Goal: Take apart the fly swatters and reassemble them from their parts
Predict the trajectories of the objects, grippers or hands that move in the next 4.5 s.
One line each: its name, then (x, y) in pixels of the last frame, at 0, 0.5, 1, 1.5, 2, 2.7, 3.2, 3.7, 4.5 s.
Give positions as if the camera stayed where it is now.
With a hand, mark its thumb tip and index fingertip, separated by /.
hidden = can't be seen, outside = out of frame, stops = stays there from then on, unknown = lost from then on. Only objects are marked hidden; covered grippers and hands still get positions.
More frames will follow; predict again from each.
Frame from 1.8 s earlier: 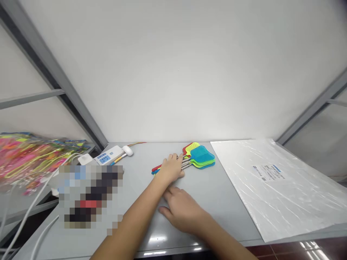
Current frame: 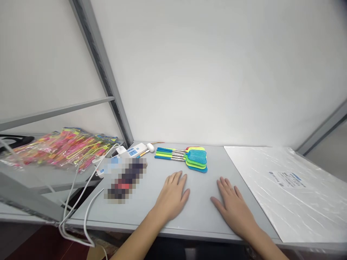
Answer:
blue swatter head: (197, 156) (197, 156) (197, 156) (198, 157) (198, 161) (179, 184) (179, 188) (178, 197) (195, 176)
blue handle grip: (164, 150) (164, 150) (164, 150) hidden hidden (175, 145) (178, 143) (228, 182) hidden
metal telescopic rod: (179, 152) (179, 152) (179, 152) (182, 153) (181, 155) hidden hidden (209, 187) (214, 188)
left hand: (189, 190)/(189, 177) (188, 195)/(186, 181) (186, 194)/(186, 181) (178, 152)/(180, 152) (179, 152)/(180, 154) (179, 156)/(178, 152) (179, 160)/(180, 148) (208, 192)/(212, 180) (206, 193)/(207, 175)
right hand: (214, 198)/(218, 181) (216, 199)/(219, 184) (216, 202)/(217, 184) (217, 203)/(216, 185) (217, 204)/(216, 183) (217, 202)/(217, 184) (218, 203)/(217, 185) (229, 199)/(238, 184) (224, 197)/(222, 195)

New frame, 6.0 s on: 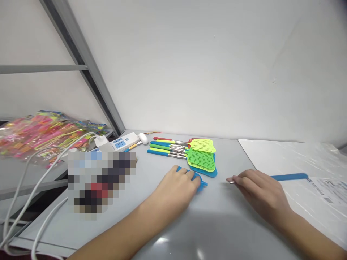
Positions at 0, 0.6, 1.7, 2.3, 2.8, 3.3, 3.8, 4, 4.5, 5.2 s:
blue swatter head: (191, 180) (147, 190) (133, 182) stops
blue handle grip: (288, 177) (273, 198) (264, 187) (227, 182) (224, 185) (226, 190) (242, 202) (247, 206) (261, 215) (233, 181)
metal telescopic rod: (247, 180) (236, 201) (222, 190) (204, 182) (201, 179) hidden hidden hidden (235, 221) (230, 211)
left hand: (188, 188)/(197, 188) (170, 213)/(166, 199) (220, 194)/(209, 196) (194, 181)/(190, 185) (207, 185)/(211, 187) (208, 193)/(211, 197) (214, 202)/(218, 211) (229, 218)/(228, 227) (218, 229)/(200, 243) (222, 209)/(214, 206)
right hand: (236, 182)/(234, 184) (223, 206)/(220, 204) (219, 196)/(216, 189) (231, 184)/(233, 186) (228, 187)/(226, 190) (225, 195)/(228, 197) (243, 207)/(256, 214) (272, 244)/outside (280, 219)/(278, 215) (237, 186)/(229, 179)

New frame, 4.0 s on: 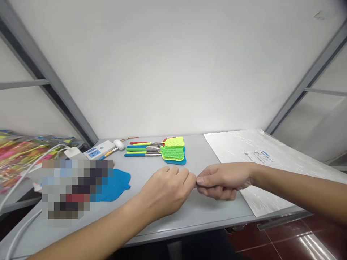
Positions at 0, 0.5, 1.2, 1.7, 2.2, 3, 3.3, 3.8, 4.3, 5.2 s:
blue handle grip: (197, 175) (204, 178) (192, 165) (195, 155) (193, 159) (172, 173) (156, 184) (162, 182) stops
metal telescopic rod: hidden (186, 185) (190, 185) (188, 186) (186, 185) (162, 186) (154, 172) (161, 174) (153, 179) (154, 179)
left hand: (183, 184)/(183, 190) (173, 189)/(164, 203) (186, 186)/(182, 186) (180, 186)/(179, 187) (178, 187)/(176, 188) (155, 193)/(155, 189) (147, 180)/(151, 178) (158, 174)/(161, 176) (156, 164)/(159, 167) (127, 191)/(138, 176)
right hand: (196, 184)/(209, 195) (210, 176)/(214, 176) (196, 167)/(190, 163) (200, 163)/(193, 162) (197, 165)/(191, 164) (174, 175)/(175, 174) (159, 186)/(156, 185) (166, 186)/(165, 180) (168, 179)/(167, 175) (167, 179)/(168, 177)

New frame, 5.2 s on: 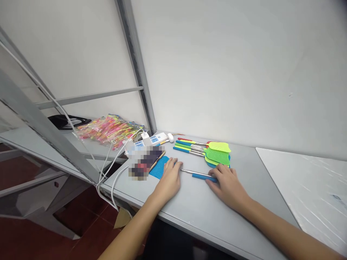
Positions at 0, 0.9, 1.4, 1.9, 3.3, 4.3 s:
metal telescopic rod: (197, 173) (207, 172) (206, 172) (203, 170) stops
yellow swatter head: (219, 147) (219, 147) (223, 146) hidden (326, 202) outside
yellow handle grip: (188, 142) (188, 142) (188, 142) (188, 141) (231, 174) (221, 231)
metal telescopic rod: (201, 144) (201, 144) (200, 143) (201, 143) (257, 188) (272, 231)
left hand: (174, 175)/(183, 166) (206, 186)/(206, 174) (203, 179)/(204, 175) (199, 172)/(203, 174) (231, 177)/(224, 175) (227, 224)/(208, 235)
right hand: (209, 179)/(210, 177) (216, 167)/(213, 166) (200, 149)/(201, 149) (203, 143)/(204, 143) (257, 190)/(252, 190) (288, 231)/(286, 229)

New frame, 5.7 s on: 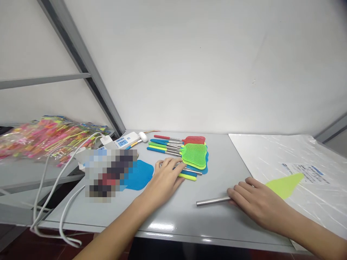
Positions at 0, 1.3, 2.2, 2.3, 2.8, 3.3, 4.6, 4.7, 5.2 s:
yellow swatter head: (284, 186) (245, 258) outside (199, 259) (179, 255) outside (132, 180) (131, 179) (140, 179)
yellow handle grip: (186, 176) (181, 182) stops
metal telescopic rod: (222, 199) (303, 190) (276, 200) (284, 197) (288, 211) (339, 232) (140, 164) (139, 163) (140, 159)
left hand: (183, 177)/(188, 169) outside/(250, 220) (186, 236)/(186, 233) (183, 241)/(183, 242) (163, 228)/(179, 209) outside (141, 202)/(140, 183) (142, 198)/(141, 181) (151, 192)/(145, 181)
right hand: (235, 198)/(231, 196) (264, 203)/(260, 219) (281, 171)/(279, 206) (296, 169)/(294, 205) (301, 183)/(286, 206) (294, 199)/(278, 240) (133, 181)/(144, 184) (133, 180)/(145, 184) (144, 178)/(146, 180)

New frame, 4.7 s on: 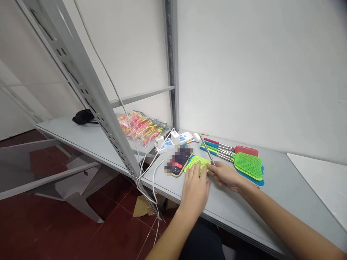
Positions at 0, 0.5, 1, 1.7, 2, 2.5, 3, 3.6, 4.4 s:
metal telescopic rod: (209, 154) (208, 151) (219, 158) (253, 193) (268, 203) (277, 202) (256, 183) (271, 173) (227, 172)
left hand: (209, 181)/(208, 167) (211, 180)/(205, 170) (208, 172)/(206, 165) (227, 166)/(224, 183) (230, 171)/(228, 189) (229, 169)/(228, 187) (224, 159)/(224, 175) (263, 180)/(267, 199) (236, 184)/(238, 181)
right hand: (205, 165)/(211, 171) (213, 166)/(211, 169) (236, 172)/(229, 179) (289, 210)/(278, 215) (319, 226)/(319, 242) (334, 227)/(334, 242) (292, 194)/(283, 206) (262, 164)/(252, 167) (236, 170)/(231, 175)

